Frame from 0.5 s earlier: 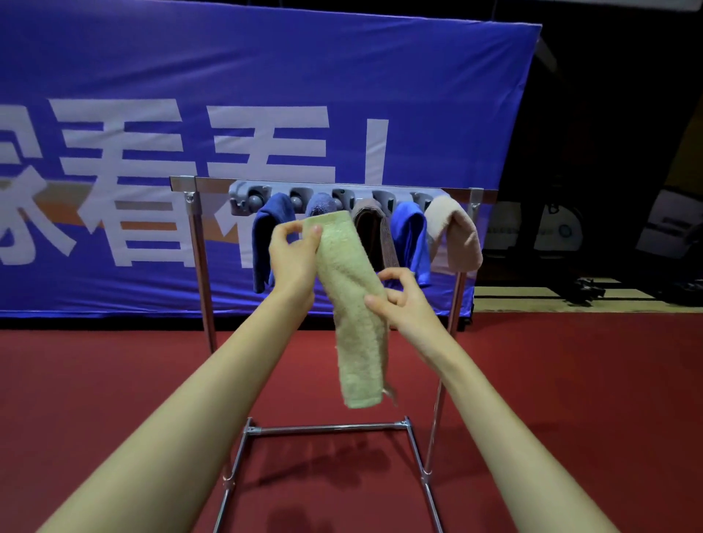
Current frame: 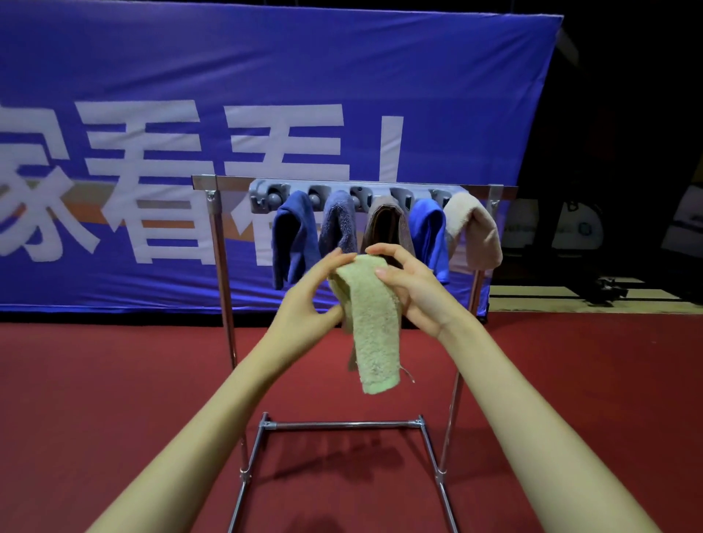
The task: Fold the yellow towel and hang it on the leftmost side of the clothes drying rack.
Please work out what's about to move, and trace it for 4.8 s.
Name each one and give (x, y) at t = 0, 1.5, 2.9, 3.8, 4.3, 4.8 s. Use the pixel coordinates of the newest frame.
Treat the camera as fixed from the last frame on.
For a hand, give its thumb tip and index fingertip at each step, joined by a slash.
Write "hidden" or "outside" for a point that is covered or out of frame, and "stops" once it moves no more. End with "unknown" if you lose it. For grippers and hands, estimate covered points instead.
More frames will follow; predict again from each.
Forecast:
pale yellow towel: (370, 313) (282, 278) (258, 230) stops
left hand: (344, 305)/(353, 259) (256, 240)/(266, 235) (235, 220)/(255, 199) (250, 223)/(244, 191) (253, 233)/(261, 196) (255, 243)/(269, 225)
right hand: (372, 271)/(365, 251) (284, 256)/(281, 228) (255, 230)/(253, 208) (262, 221)/(259, 207) (262, 229)/(258, 194) (265, 249)/(253, 231)

